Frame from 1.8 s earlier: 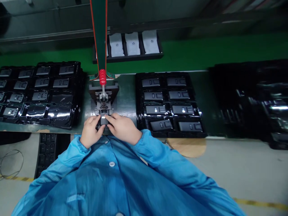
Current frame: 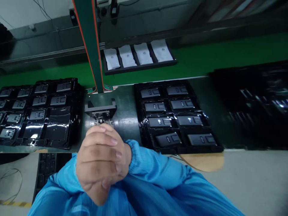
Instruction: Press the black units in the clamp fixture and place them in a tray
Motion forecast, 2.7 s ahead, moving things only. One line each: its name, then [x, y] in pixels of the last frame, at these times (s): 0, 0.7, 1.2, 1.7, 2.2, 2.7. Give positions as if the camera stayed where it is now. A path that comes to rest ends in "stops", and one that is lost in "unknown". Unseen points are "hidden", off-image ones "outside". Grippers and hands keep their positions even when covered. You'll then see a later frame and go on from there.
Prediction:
black rectangular plastic unit: [103, 137] [103, 137] [103, 137] [103, 137] [104, 139] [113, 162]
red-handled toggle clamp lever: hidden hidden [97, 119] [95, 96] stops

